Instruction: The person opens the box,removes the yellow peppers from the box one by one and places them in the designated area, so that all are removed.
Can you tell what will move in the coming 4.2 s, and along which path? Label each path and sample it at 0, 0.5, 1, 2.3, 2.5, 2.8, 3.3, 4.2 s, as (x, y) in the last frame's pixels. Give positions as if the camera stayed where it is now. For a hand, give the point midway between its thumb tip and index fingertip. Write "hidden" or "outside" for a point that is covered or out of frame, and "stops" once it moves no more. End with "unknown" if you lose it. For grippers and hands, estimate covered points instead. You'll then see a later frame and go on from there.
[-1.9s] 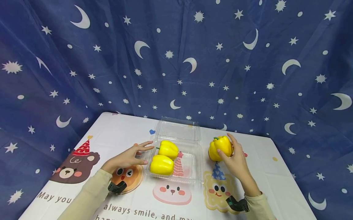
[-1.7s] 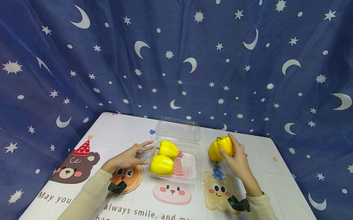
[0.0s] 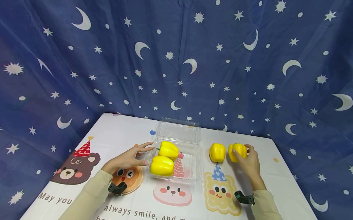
right hand: (240, 148) (237, 150) (236, 149) (235, 145) (233, 144) (225, 145) (210, 148) (185, 158)

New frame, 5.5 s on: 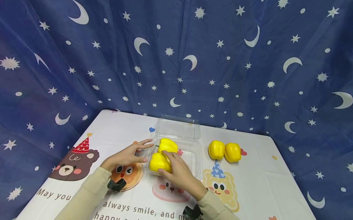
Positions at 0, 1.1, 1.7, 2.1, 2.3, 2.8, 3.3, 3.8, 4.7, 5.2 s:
yellow bell pepper: (161, 163) (163, 158) (169, 154) (174, 152) (177, 151) (187, 149) (194, 148) (200, 148) (216, 147) (226, 146)
right hand: (160, 160) (164, 157) (170, 153) (175, 151) (178, 150) (187, 149) (196, 148) (202, 147) (218, 146) (228, 145)

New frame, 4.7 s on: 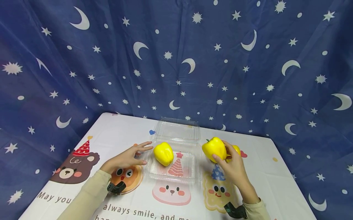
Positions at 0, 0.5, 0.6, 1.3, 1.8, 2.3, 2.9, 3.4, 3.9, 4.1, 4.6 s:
yellow bell pepper: (215, 149) (225, 149) (226, 149) (237, 150) (245, 150) (249, 151) (252, 154) (250, 156) stops
right hand: (217, 148) (226, 147) (228, 147) (240, 147) (248, 148) (254, 149) (257, 153) (254, 154) stops

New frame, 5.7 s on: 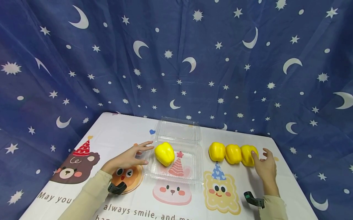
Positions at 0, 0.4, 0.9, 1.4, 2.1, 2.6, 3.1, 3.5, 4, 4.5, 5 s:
right hand: (259, 150) (256, 147) (247, 147) (233, 145) (215, 145) (202, 145) (188, 149) (178, 151) (168, 151) (165, 149) (165, 151)

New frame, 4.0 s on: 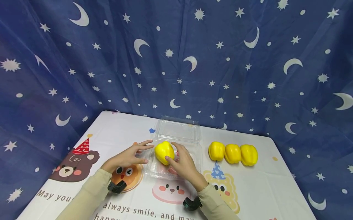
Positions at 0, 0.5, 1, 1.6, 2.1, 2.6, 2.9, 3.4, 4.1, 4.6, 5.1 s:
yellow bell pepper: (164, 153) (165, 153) (165, 153) (166, 153) (168, 152) (171, 150) (174, 149) (179, 148) (188, 147) (195, 147) (201, 147)
right hand: (168, 150) (165, 149) (165, 150) (166, 150) (168, 150) (172, 148) (175, 147) (180, 146) (190, 146) (196, 146) (203, 145)

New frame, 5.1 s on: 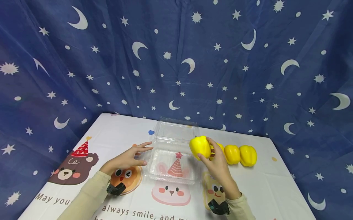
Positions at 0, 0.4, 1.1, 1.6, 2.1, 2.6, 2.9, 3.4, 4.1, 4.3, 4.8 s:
yellow bell pepper: (200, 148) (206, 147) (217, 147) (225, 148) (234, 148) (243, 147) (249, 147) (258, 147) (266, 149) (268, 150) (268, 154)
right hand: (202, 146) (208, 146) (219, 145) (227, 145) (236, 146) (246, 145) (252, 145) (262, 145) (271, 146) (273, 147) (273, 152)

